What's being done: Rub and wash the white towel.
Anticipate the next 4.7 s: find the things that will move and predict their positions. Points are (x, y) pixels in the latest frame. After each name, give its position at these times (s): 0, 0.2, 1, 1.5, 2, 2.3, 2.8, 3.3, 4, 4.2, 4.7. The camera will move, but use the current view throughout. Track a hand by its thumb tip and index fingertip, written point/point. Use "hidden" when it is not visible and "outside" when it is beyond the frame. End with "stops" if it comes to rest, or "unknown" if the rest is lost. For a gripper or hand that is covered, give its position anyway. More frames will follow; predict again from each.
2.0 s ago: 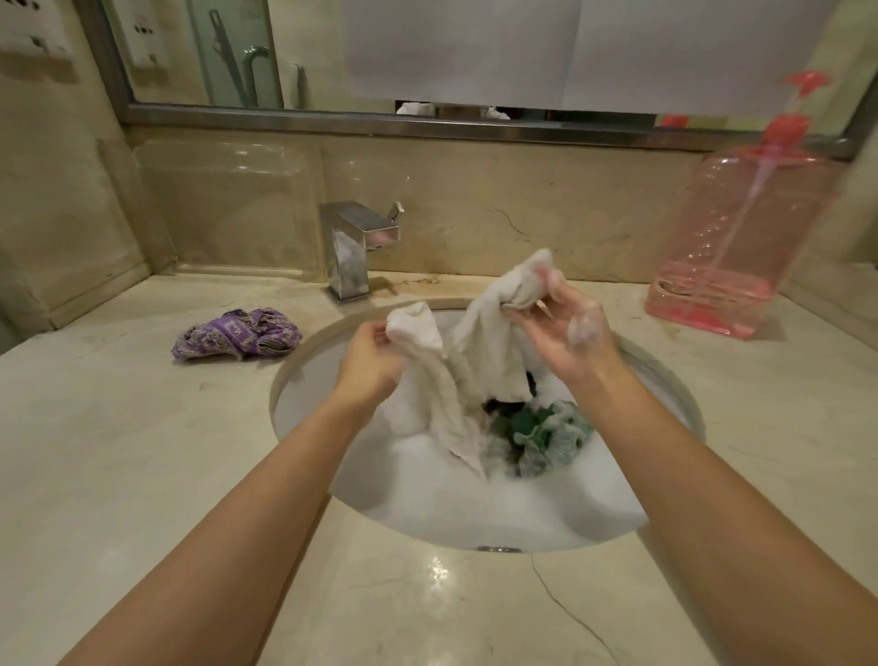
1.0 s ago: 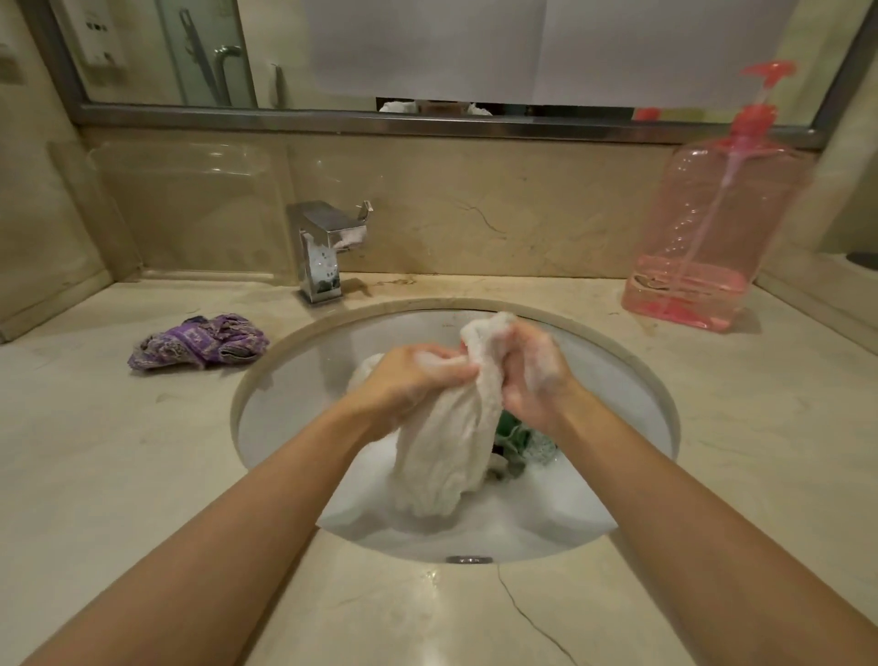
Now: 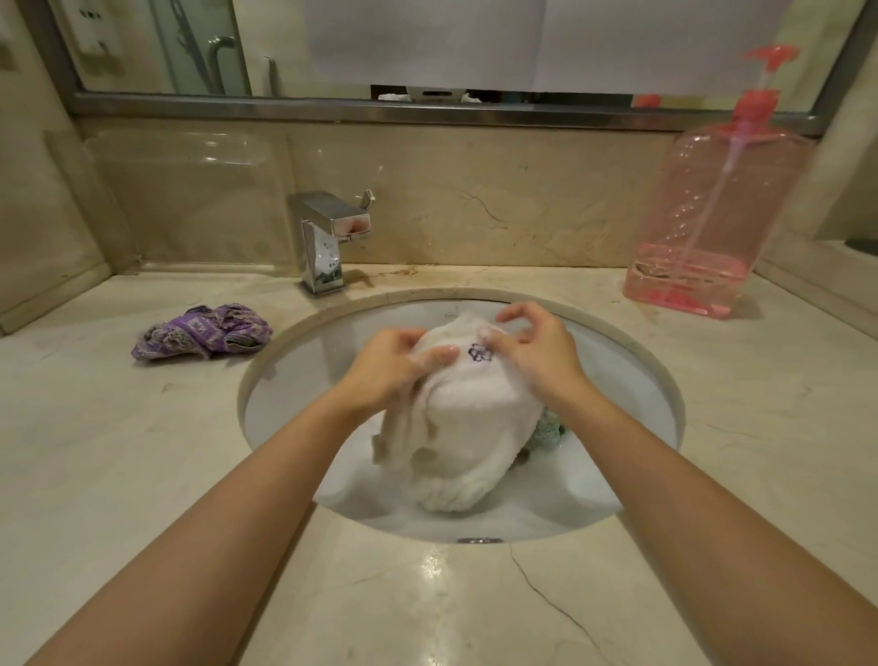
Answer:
white towel: (462, 412) (454, 421) (435, 430) (437, 432) (433, 422) (449, 408) (453, 397) (449, 416) (442, 427) (465, 414) (450, 427)
left hand: (459, 350)/(457, 357) (440, 323)/(413, 299) (392, 301)/(414, 326) (400, 314)/(449, 342) (369, 285)/(410, 309) (433, 291)/(452, 327) (390, 290)/(383, 296) (429, 346)/(445, 344) (389, 281)/(428, 299) (433, 296)/(454, 371) (404, 307)/(432, 330)
right hand: (479, 326)/(490, 320) (472, 330)/(469, 366) (426, 302)/(422, 362) (443, 301)/(431, 356) (428, 328)/(437, 356) (463, 311)/(449, 341) (490, 291)/(488, 330) (452, 307)/(445, 343) (428, 337)/(404, 365) (481, 294)/(479, 346) (440, 315)/(464, 369)

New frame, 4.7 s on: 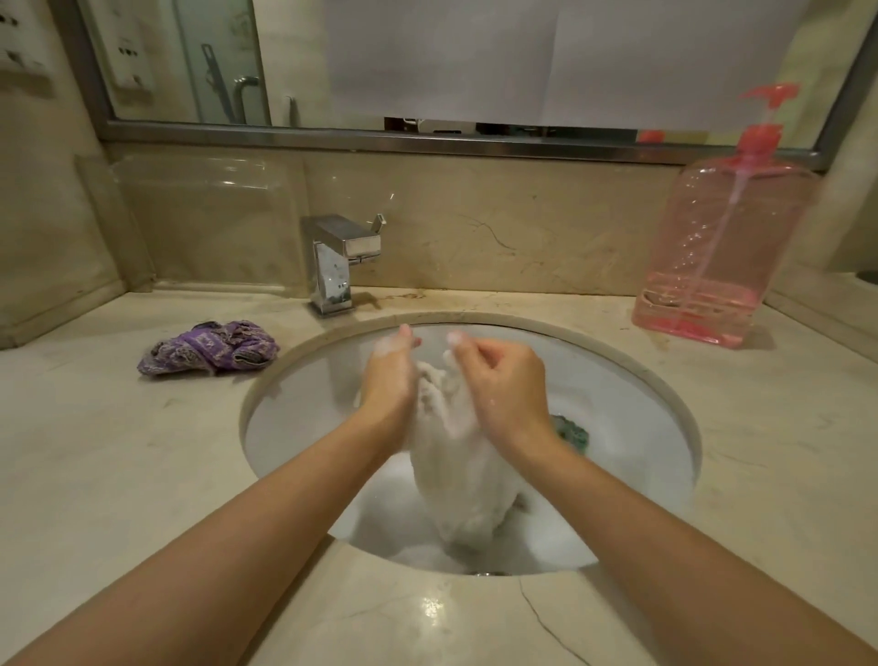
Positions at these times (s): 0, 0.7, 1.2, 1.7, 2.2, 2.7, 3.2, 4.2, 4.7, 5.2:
white towel: (456, 450) (463, 447) (466, 437) (476, 432) (473, 448) (451, 452) (456, 461) (478, 416) (456, 439) (456, 464)
left hand: (411, 327)/(438, 352) (432, 351)/(452, 354) (427, 321)/(456, 369) (405, 320)/(429, 355) (435, 344)/(420, 346) (430, 367)/(445, 378) (424, 359)/(433, 366) (434, 324)/(479, 368) (428, 330)/(440, 351) (441, 373)/(454, 382)
right hand: (447, 335)/(471, 390) (478, 332)/(480, 377) (464, 352)/(459, 373) (518, 337)/(497, 359) (476, 355)/(481, 386) (440, 325)/(443, 367) (453, 346)/(454, 386) (512, 292)/(496, 318) (425, 344)/(448, 385) (452, 323)/(464, 385)

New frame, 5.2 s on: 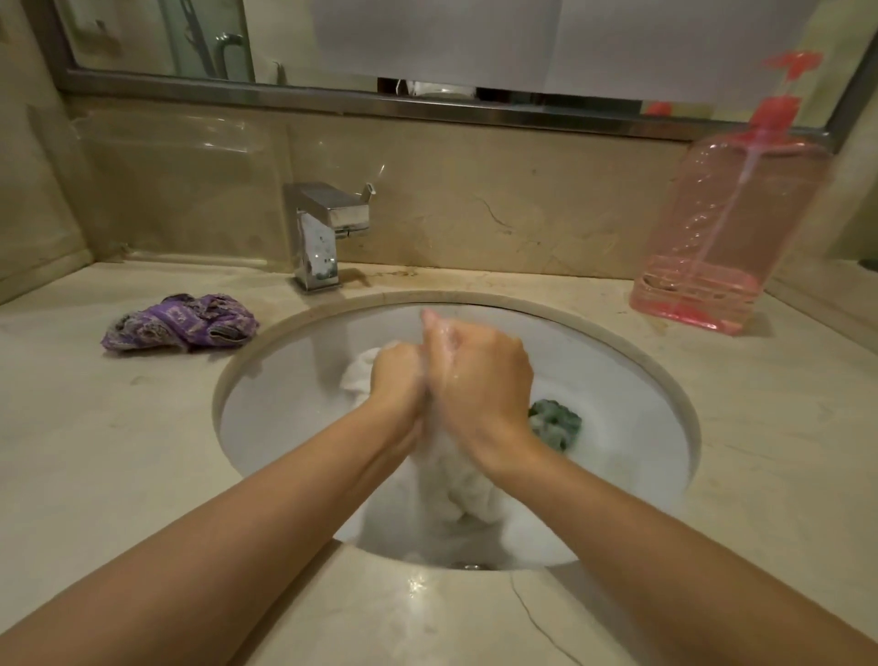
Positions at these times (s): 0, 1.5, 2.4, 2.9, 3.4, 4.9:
white towel: (446, 450) (461, 421) (453, 436) (450, 430) (442, 430) (436, 450)
left hand: (432, 355)/(446, 365) (442, 368)/(437, 329) (458, 308)/(465, 348) (448, 353)/(463, 367) (426, 331)/(450, 349) (428, 336)/(446, 355)
right hand: (444, 302)/(456, 368) (500, 315)/(522, 311) (467, 285)/(466, 313) (461, 292)/(469, 334) (435, 288)/(440, 320) (429, 318)/(431, 358)

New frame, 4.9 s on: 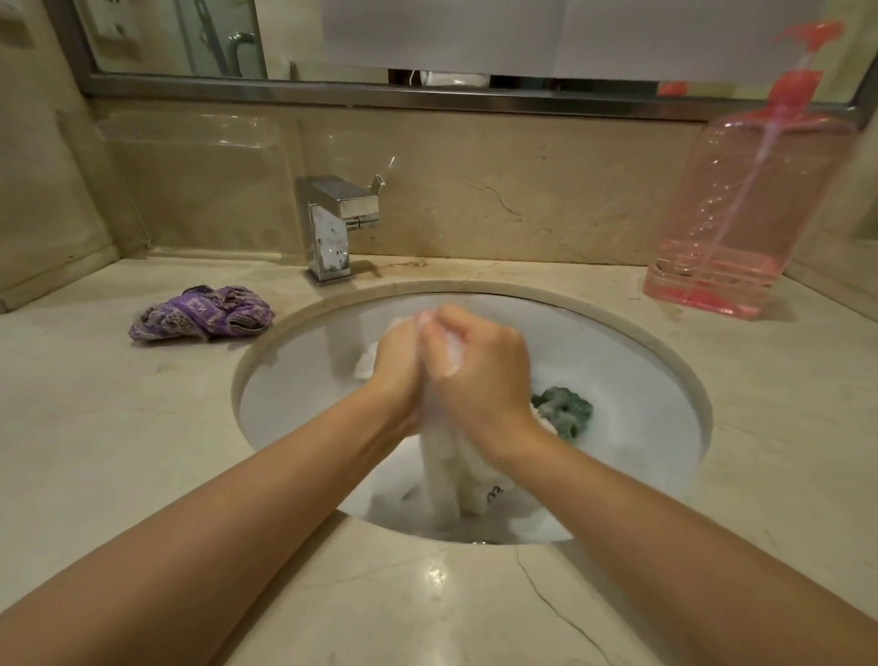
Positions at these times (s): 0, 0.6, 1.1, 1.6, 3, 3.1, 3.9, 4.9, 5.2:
white towel: (446, 433) (455, 425) (457, 419) (484, 387) (452, 422) (468, 418) (474, 409) (451, 425) (443, 422)
left hand: (437, 322)/(454, 340) (438, 312)/(470, 336) (388, 271)/(437, 317) (436, 299)/(461, 364) (435, 340)/(454, 342) (458, 342)/(477, 350) (457, 298)/(477, 345) (440, 334)/(454, 346) (429, 332)/(440, 335)
right hand: (437, 303)/(440, 343) (480, 294)/(476, 329) (444, 323)/(434, 336) (509, 265)/(484, 277) (439, 319)/(448, 347) (481, 302)/(480, 334) (466, 379)/(455, 372) (445, 308)/(450, 339) (442, 305)/(438, 340)

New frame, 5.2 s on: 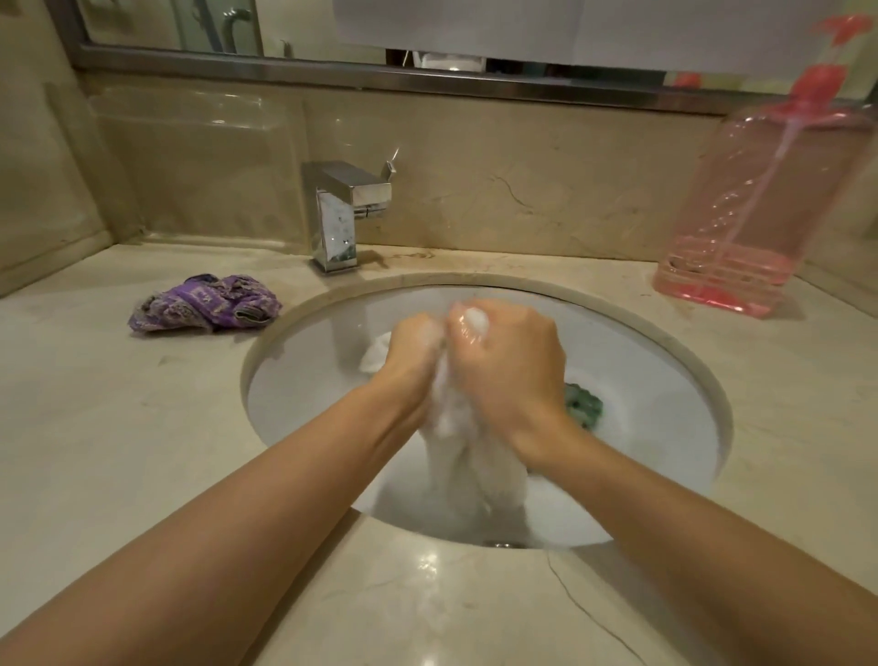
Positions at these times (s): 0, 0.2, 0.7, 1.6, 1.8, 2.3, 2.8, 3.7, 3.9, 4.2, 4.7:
white towel: (460, 419) (478, 427) (497, 395) (486, 416) (490, 398) (464, 411) (431, 409) (527, 349) (536, 337) (495, 354) (484, 366)
left hand: (444, 326)/(458, 330) (456, 353)/(472, 355) (542, 382)/(527, 356) (471, 270)/(456, 295) (473, 310)/(477, 320) (463, 330)/(480, 339) (427, 338)/(432, 340) (487, 299)/(542, 341) (488, 306)/(534, 351) (415, 287)/(411, 306) (464, 304)/(445, 373)
right hand: (462, 298)/(456, 335) (485, 293)/(481, 329) (554, 265)/(551, 306) (484, 376)/(495, 375) (512, 330)/(510, 350) (478, 280)/(492, 336) (451, 302)/(444, 350) (598, 216)/(539, 245) (599, 223)/(559, 243) (526, 286)/(483, 338) (532, 343)/(506, 303)

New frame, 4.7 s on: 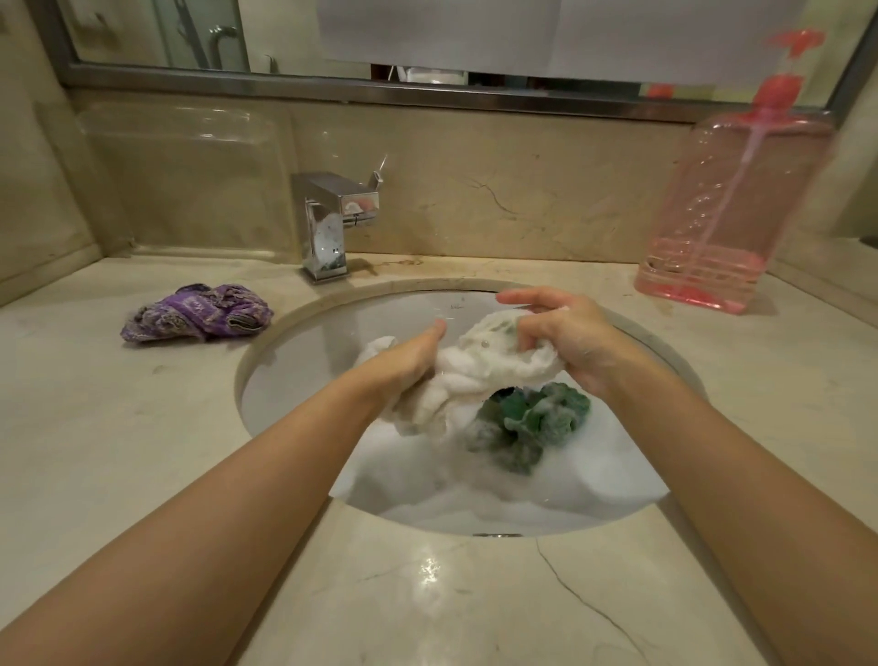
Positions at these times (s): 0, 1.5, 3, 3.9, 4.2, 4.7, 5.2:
white towel: (473, 367) (492, 372) (439, 336) (473, 375) (467, 411) (453, 418) (449, 361)
left hand: (452, 307)/(436, 376) (478, 338)/(493, 354) (404, 278)/(434, 294) (440, 294)/(475, 330) (458, 326)/(483, 334) (449, 319)/(474, 338) (425, 270)/(458, 308)
right hand: (518, 343)/(492, 304) (510, 326)/(528, 340) (448, 316)/(424, 344) (468, 268)/(509, 330) (450, 291)/(472, 345) (433, 302)/(457, 357) (468, 329)/(475, 326)

